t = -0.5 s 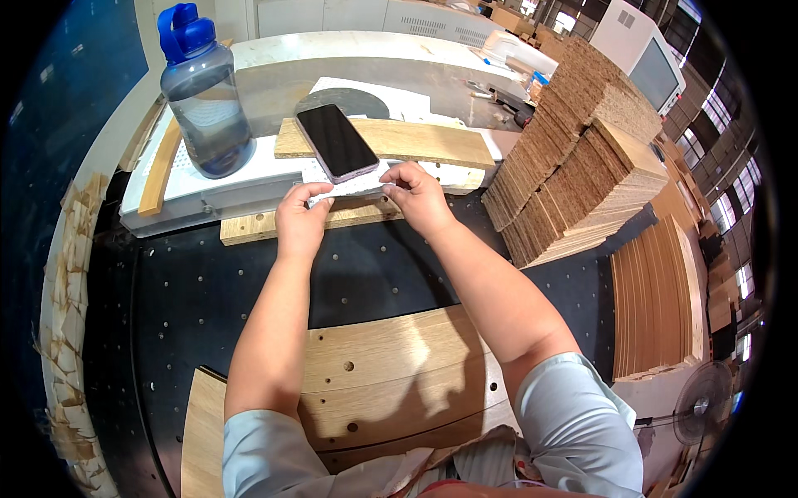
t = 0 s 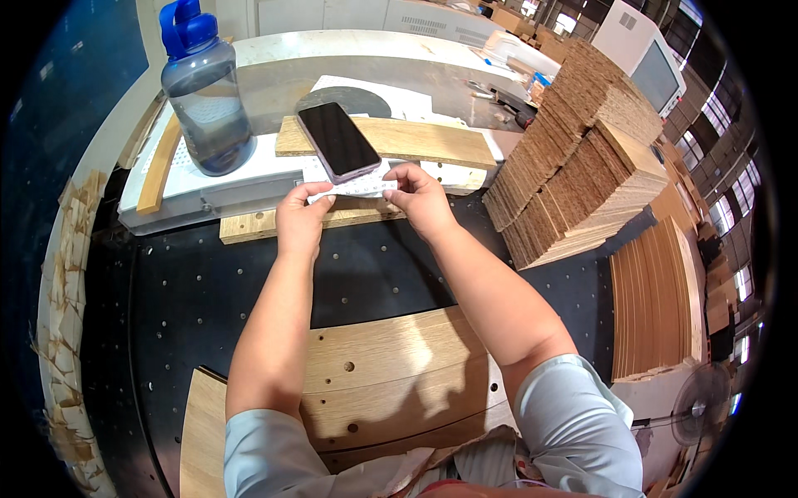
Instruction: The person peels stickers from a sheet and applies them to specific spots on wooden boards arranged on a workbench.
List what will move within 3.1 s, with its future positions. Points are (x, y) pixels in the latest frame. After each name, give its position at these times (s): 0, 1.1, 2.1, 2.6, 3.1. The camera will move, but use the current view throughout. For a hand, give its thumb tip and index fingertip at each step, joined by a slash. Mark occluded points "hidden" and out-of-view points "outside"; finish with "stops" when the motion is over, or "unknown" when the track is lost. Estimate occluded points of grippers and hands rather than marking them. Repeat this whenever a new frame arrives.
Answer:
white sticker sheet: (353, 184) (349, 188) (356, 188) (337, 180) (337, 180)
small round sticker: hidden hidden (404, 216) (625, 385) (674, 354)
left hand: (330, 196)/(330, 186) (331, 202)/(331, 192) (333, 206)/(332, 191) (527, 241)/(555, 199) (660, 345)/(686, 317)
right hand: (380, 195)/(381, 181) (388, 195)/(386, 191) (405, 220)/(410, 217) (631, 384)/(630, 380) (673, 358)/(672, 357)

